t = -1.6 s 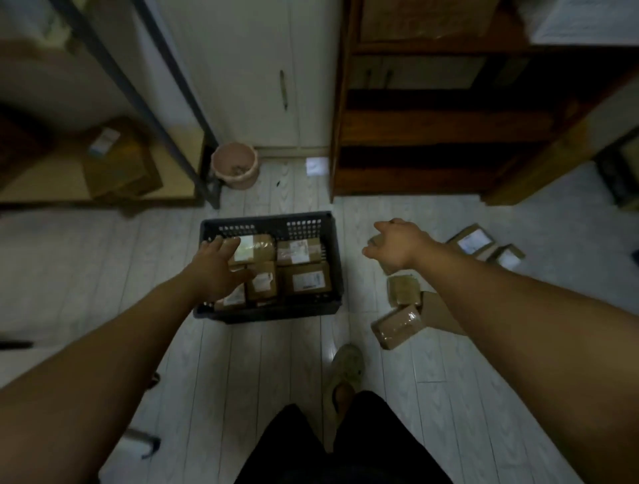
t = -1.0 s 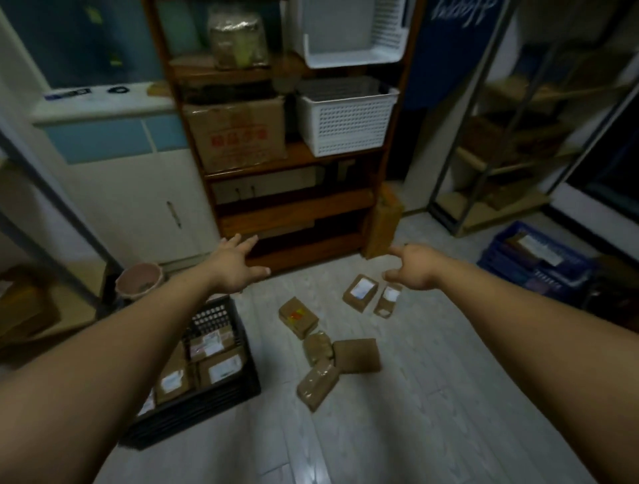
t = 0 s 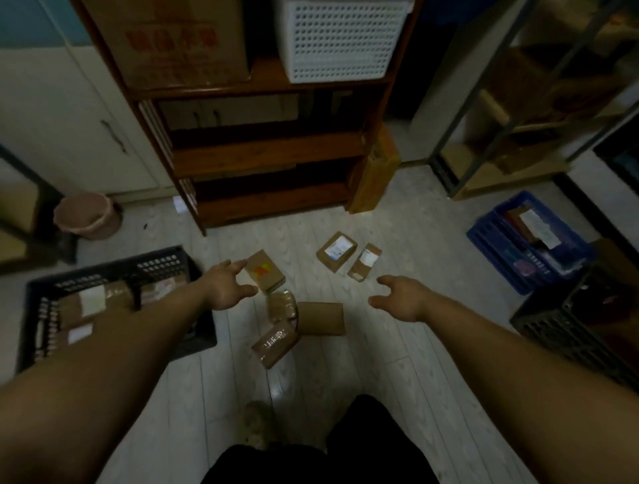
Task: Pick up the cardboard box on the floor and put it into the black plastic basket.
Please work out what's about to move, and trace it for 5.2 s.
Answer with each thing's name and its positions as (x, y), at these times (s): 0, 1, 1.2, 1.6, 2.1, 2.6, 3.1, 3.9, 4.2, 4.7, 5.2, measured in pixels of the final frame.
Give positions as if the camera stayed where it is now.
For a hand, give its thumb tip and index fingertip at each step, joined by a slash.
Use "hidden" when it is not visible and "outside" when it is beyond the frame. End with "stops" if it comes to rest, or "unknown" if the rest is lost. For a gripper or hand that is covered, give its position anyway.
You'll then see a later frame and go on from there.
taped cardboard box with barcode label: (276, 343) (276, 343) (275, 344) (275, 345) (243, 316) (129, 277) outside (67, 246) (119, 279) (156, 284) (152, 284)
left hand: (258, 286)/(242, 256) (254, 339)/(237, 342) (256, 339)/(244, 349) (257, 339)/(263, 346) (219, 320)/(212, 313) (81, 276)/(64, 264) outside outside (66, 311)/(59, 287) (118, 329)/(112, 299) (117, 326)/(109, 303)
right hand: (364, 298)/(378, 274) (287, 323)/(294, 310) (275, 325)/(287, 318) (273, 320)/(279, 329) (258, 302)/(255, 304) (150, 269)/(165, 221) outside (60, 261)/(66, 226) (116, 288)/(119, 263) (158, 293)/(157, 279) (150, 301)/(153, 278)

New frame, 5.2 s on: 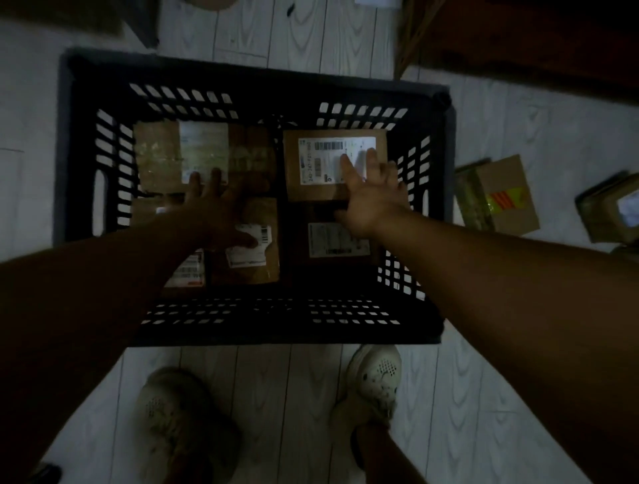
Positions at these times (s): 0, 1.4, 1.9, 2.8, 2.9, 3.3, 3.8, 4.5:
plain flat cardboard box: (561, 318) (561, 318) (561, 318) (561, 318) (561, 318) (563, 319) (572, 330) outside

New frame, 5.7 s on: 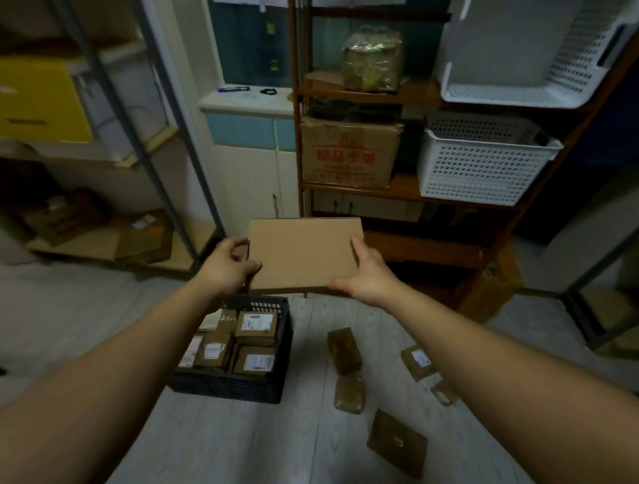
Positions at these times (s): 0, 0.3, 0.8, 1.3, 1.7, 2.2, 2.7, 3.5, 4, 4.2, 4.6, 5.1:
plain flat cardboard box: (304, 254) (214, 261) (206, 277) (228, 327) (251, 348) (252, 352) (251, 355) stops
left hand: (259, 261)/(245, 236) (164, 280)/(156, 249) (169, 284)/(166, 261) (201, 331)/(202, 320) (229, 355)/(229, 352) (237, 359)/(234, 352) (235, 361)/(237, 359) (197, 319)/(197, 305) (236, 311)/(245, 280) (307, 336)/(312, 294) (414, 391)/(407, 343) (452, 359)/(439, 323)
right hand: (326, 280)/(354, 230) (219, 286)/(256, 248) (207, 287)/(235, 265) (221, 331)/(247, 316) (249, 357)/(264, 343) (251, 367)/(263, 349) (253, 371)/(266, 351) (248, 321)/(271, 314) (328, 354)/(360, 333) (409, 403)/(444, 378) outside/(611, 460) (570, 415)/(586, 404)

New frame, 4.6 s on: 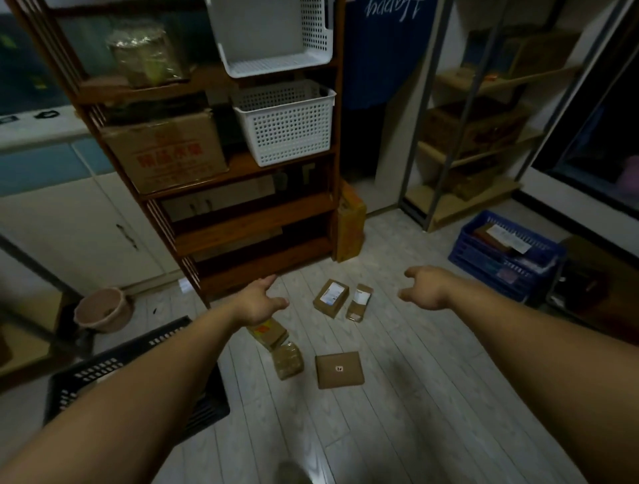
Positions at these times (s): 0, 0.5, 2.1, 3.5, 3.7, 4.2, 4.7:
flat cardboard box with small red-edged sticker: (339, 369) (339, 369) (330, 352) (92, 316) (69, 327) (71, 328) (133, 372)
left hand: (289, 297)/(275, 272) (321, 270)/(305, 253) (317, 353)/(308, 350) (31, 365)/(13, 337) outside (11, 354)/outside (85, 397)/(87, 393)
right hand: (397, 291)/(408, 268) (395, 262)/(404, 252) (349, 340)/(349, 335) (122, 328)/(130, 288) (93, 341)/(105, 297) (86, 334)/(102, 303) (136, 374)/(145, 357)

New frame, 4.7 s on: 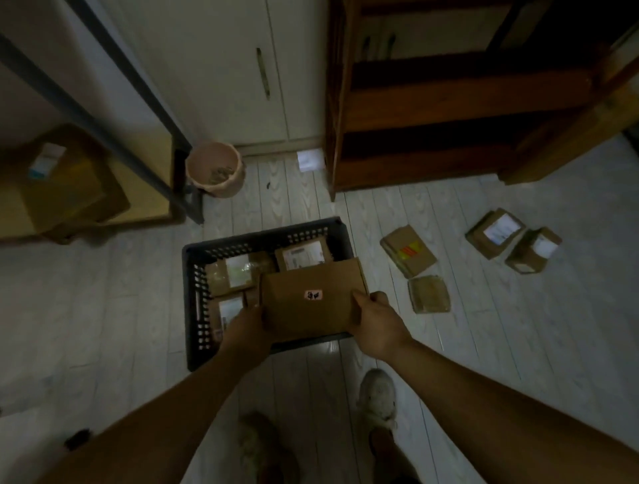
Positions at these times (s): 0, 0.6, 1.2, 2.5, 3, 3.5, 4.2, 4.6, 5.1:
left hand: (274, 329)/(269, 318) (307, 320)/(303, 320) (302, 320)/(291, 305) outside/(415, 390) outside outside outside outside (558, 248)/(530, 245)
right hand: (349, 324)/(349, 295) (344, 322)/(342, 302) (327, 317)/(338, 291) outside outside outside outside outside (580, 237)/(568, 230)

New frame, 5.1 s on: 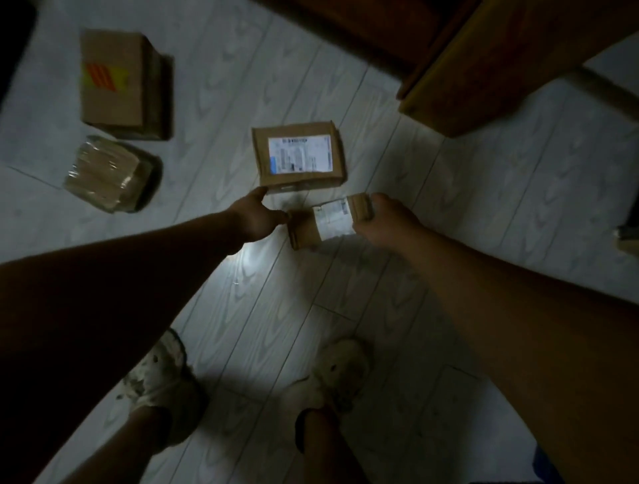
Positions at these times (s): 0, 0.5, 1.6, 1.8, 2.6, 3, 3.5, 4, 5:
small narrow cardboard box with white label: (329, 221) (315, 221) hidden hidden hidden hidden hidden outside outside
left hand: (288, 214)/(265, 184) (293, 227)/(277, 210) unknown
right hand: (350, 224)/(357, 205) (339, 230)/(366, 209) unknown

